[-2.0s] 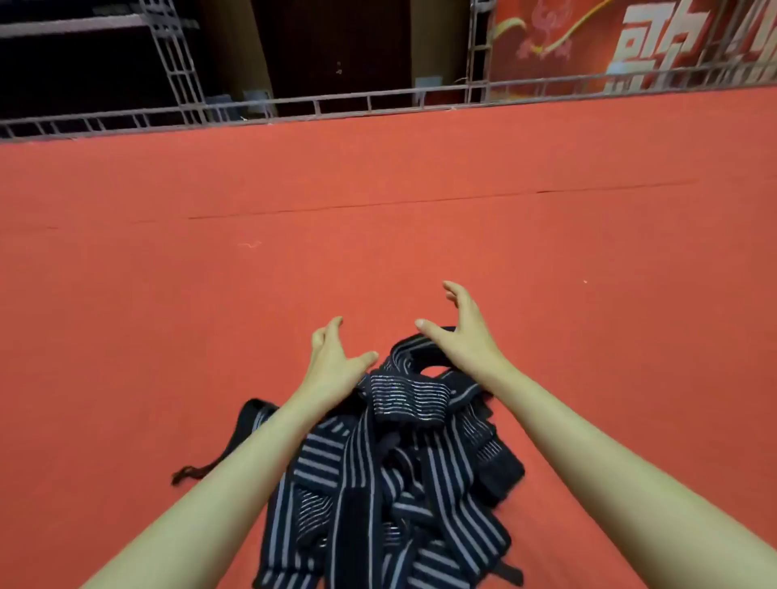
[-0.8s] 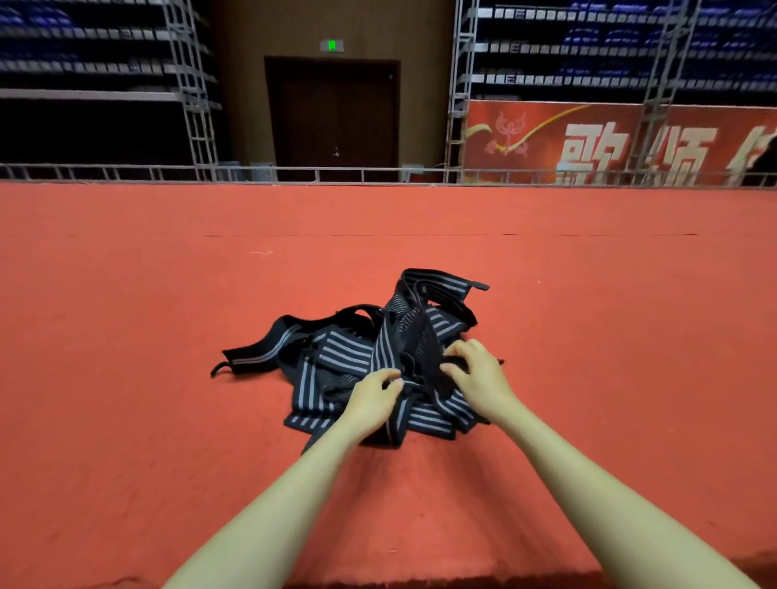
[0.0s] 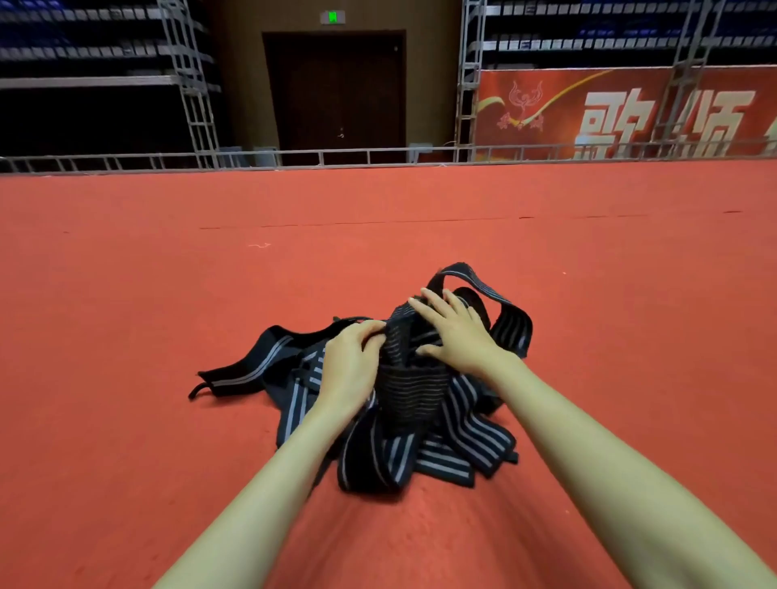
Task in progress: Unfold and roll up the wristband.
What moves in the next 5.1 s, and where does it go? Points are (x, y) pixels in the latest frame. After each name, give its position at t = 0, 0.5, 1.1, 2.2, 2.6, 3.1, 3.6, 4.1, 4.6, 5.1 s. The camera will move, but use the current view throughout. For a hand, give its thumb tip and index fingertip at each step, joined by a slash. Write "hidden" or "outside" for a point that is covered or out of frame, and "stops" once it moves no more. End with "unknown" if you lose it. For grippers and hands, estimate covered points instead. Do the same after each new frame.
pile of black and grey striped wraps: (401, 389) (388, 395) (380, 400) (380, 400) (380, 400) (393, 395) (384, 388) (393, 393) (393, 393) (388, 399)
black pinstriped wristband: (409, 376) (352, 339) (313, 359) (337, 385) (335, 362) (306, 354) (257, 359) (254, 393) (271, 410) (248, 417)
black wrap with double grey stripe: (255, 362) (255, 362) (255, 362) (255, 362) (255, 362) (255, 362) (287, 364) (327, 367) (337, 372) (340, 343)
left hand: (378, 330)/(389, 321) (304, 334)/(315, 323) (257, 354)/(274, 343) (346, 359)/(342, 357) (331, 318)/(328, 321) (310, 284)/(308, 286) (245, 304)/(237, 305) (248, 339)/(242, 338) (262, 364)/(261, 358) (244, 352)/(244, 346)
right hand: (418, 347)/(410, 296) (414, 335)/(409, 313) (364, 332)/(357, 317) (373, 316)/(382, 316) (398, 326)/(394, 297) (379, 344)/(389, 306) (371, 317)/(375, 293) (318, 382)/(297, 352) (346, 360)/(335, 361) (449, 338)/(433, 329)

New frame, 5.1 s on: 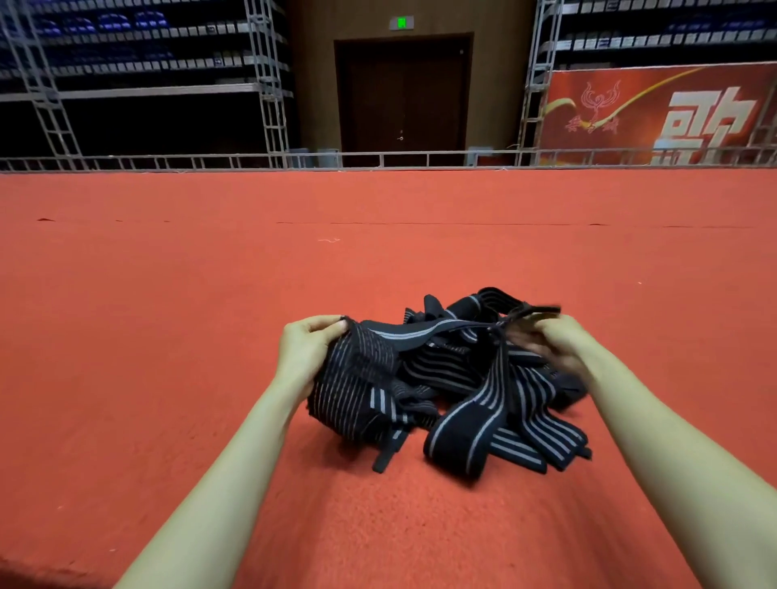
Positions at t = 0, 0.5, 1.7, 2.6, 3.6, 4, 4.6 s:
pile of black and grey striped wraps: (474, 383) (493, 417) (493, 417) (493, 417) (497, 377) (482, 366) (481, 375)
black pinstriped wristband: (352, 383) (439, 389) (449, 428) (478, 539) (489, 528) stops
black wrap with double grey stripe: (425, 329) (395, 353) (395, 353) (395, 353) (395, 353) (386, 344) (373, 355)
left hand: (348, 327)/(349, 322) (442, 339)/(446, 339) (348, 386)/(342, 394) (361, 519)/(372, 493) (505, 328)/(497, 311) (473, 370)/(462, 337) (450, 370)/(453, 358)
right hand: (529, 334)/(513, 324) (496, 361)/(487, 352) (500, 418)/(507, 399) (559, 509)/(546, 478) (531, 331)/(524, 317) (507, 339)/(504, 321) (513, 341)/(516, 338)

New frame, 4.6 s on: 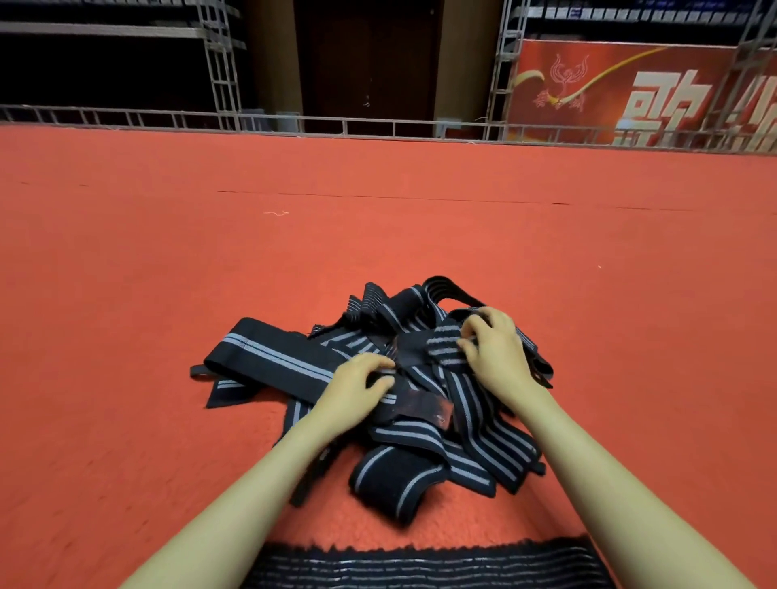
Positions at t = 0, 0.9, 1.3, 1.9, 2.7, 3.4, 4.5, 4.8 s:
pile of black and grey striped wraps: (419, 389) (412, 391) (410, 402) (417, 406) (424, 413) (434, 414) (473, 448) (473, 448)
black pinstriped wristband with velcro patch: hidden (392, 288) (394, 284) (428, 305) (417, 253) (371, 279) (394, 300) (395, 301)
black wrap with double grey stripe: (291, 362) (313, 385) stops
left hand: (389, 374)/(395, 359) (360, 289)/(360, 300) (358, 276)/(354, 286) (400, 339)/(403, 302) (386, 258)/(390, 259) (308, 260)/(311, 256) (329, 287)/(332, 287) (325, 297)/(329, 297)
right hand: (463, 339)/(467, 334) (416, 340)/(420, 335) (435, 343)/(445, 346) (441, 295)/(441, 300) (442, 331)/(443, 310) (498, 352)/(489, 356) (443, 335)/(439, 296) (466, 316)/(475, 313)

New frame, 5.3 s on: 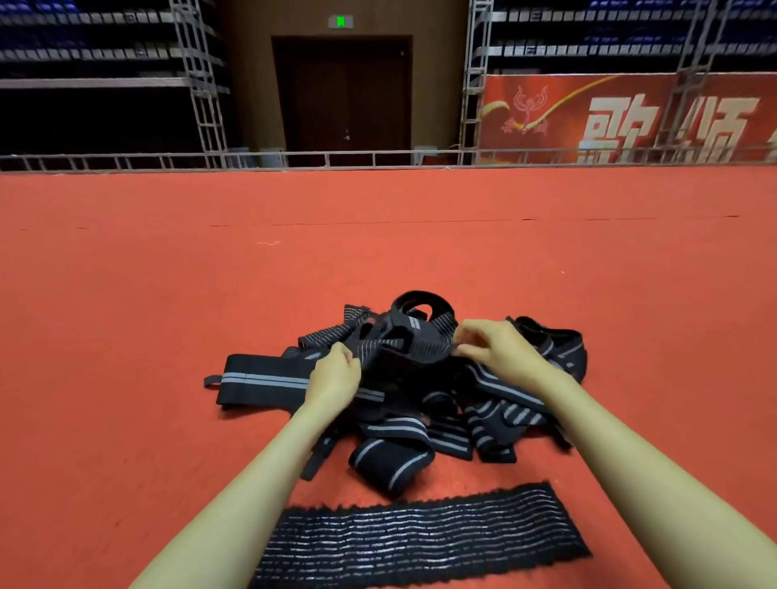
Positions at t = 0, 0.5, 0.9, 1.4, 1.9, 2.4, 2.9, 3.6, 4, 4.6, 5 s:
pile of black and grey striped wraps: (431, 389) (431, 389) (431, 389) (431, 389) (441, 385) (438, 383) (437, 384) (443, 386) (445, 392) (439, 388) (447, 400)
black pinstriped wristband with velcro patch: (395, 350) (414, 388) (417, 406) (434, 411) (453, 404) (453, 409) (442, 408) (403, 349) (396, 352) (343, 344) (365, 366)
left hand: (355, 362)/(352, 363) (387, 357)/(422, 345) (386, 377)/(424, 364) (429, 363)/(437, 350) (446, 406)/(450, 406) (448, 411)/(452, 408) (443, 409)/(448, 408) (379, 347)/(388, 340) (376, 332)/(386, 327) (316, 321)/(322, 316) (345, 328)/(353, 324)
right hand: (455, 353)/(459, 350) (453, 383)/(455, 382) (470, 400)/(472, 397) (491, 412)/(488, 406) (495, 379)/(475, 364) (461, 391)/(464, 375) (464, 386)/(469, 384) (514, 347)/(509, 349) (450, 355)/(460, 322) (469, 369)/(472, 367) (414, 362)/(400, 320)

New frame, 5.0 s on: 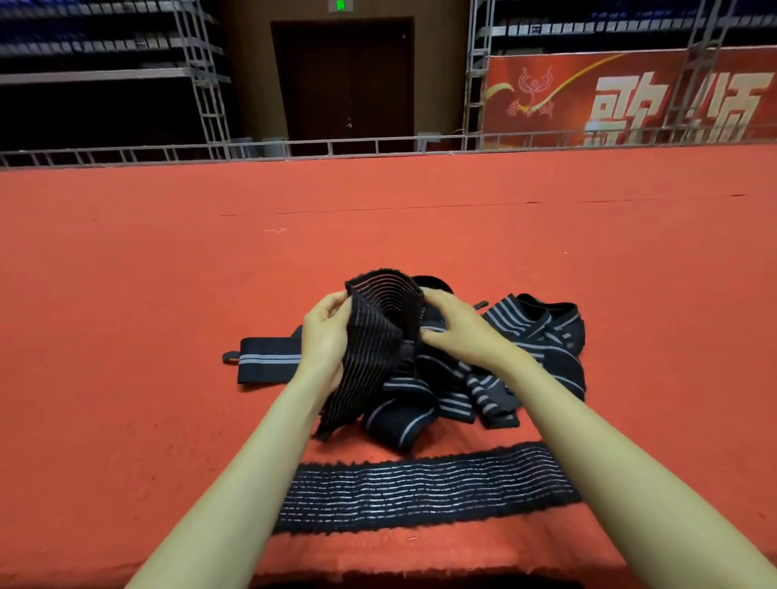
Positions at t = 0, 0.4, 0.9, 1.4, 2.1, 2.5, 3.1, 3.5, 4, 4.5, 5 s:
pile of black and grey striped wraps: (449, 364) (449, 364) (428, 359) (422, 359) stops
black pinstriped wristband with velcro patch: (374, 334) (350, 359) (314, 379) (357, 407) (401, 390) (403, 409) (411, 427) (426, 440) (396, 445) (405, 484) (401, 485)
left hand: (355, 299)/(361, 296) (336, 313)/(343, 308) (307, 314)/(315, 309) (359, 322)/(372, 333) (295, 406)/(293, 396) (299, 418)/(293, 434) (292, 449)/(292, 441) (306, 460)/(298, 466) (272, 452)/(278, 439) (272, 485)/(258, 449) (271, 483)/(268, 451)
right hand: (419, 330)/(405, 292) (387, 329)/(381, 318) (415, 309)/(409, 282) (394, 335)/(396, 325) (485, 360)/(510, 364) (479, 412)/(494, 411) (513, 474)/(528, 451) (542, 480)/(558, 453) (535, 421)/(515, 409) (563, 471)/(546, 448) (534, 487)/(546, 455)

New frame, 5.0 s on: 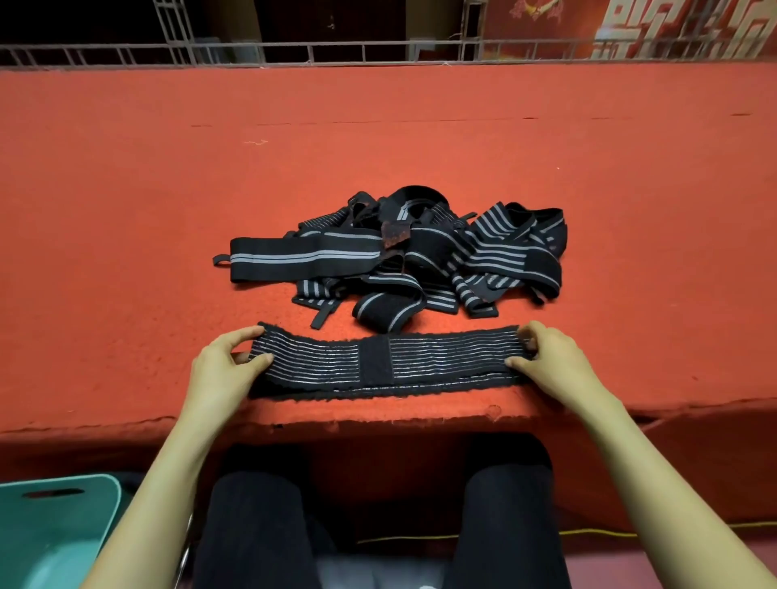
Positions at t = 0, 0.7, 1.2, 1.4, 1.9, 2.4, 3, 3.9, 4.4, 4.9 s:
black pinstriped wristband with velcro patch: (388, 359) (404, 362) (403, 366) (402, 368) (410, 365) (408, 366) (409, 366) (424, 364) (432, 363) (438, 362)
left hand: (271, 355)/(266, 330) (282, 362)/(280, 336) (279, 372)/(278, 346) (274, 373)/(277, 347) (273, 367)/(272, 347) (264, 368)/(270, 345) (268, 362)/(257, 370) (292, 373)/(288, 360) (314, 362)/(323, 354) (312, 376)/(308, 358)
right hand: (506, 361)/(518, 337) (546, 347)/(555, 318) (537, 360)/(541, 337) (434, 367)/(435, 358) (322, 393)/(316, 353) (321, 397)/(322, 352) (304, 386)/(299, 365) (337, 386)/(332, 355) (342, 387)/(338, 356) (371, 386)/(368, 363)

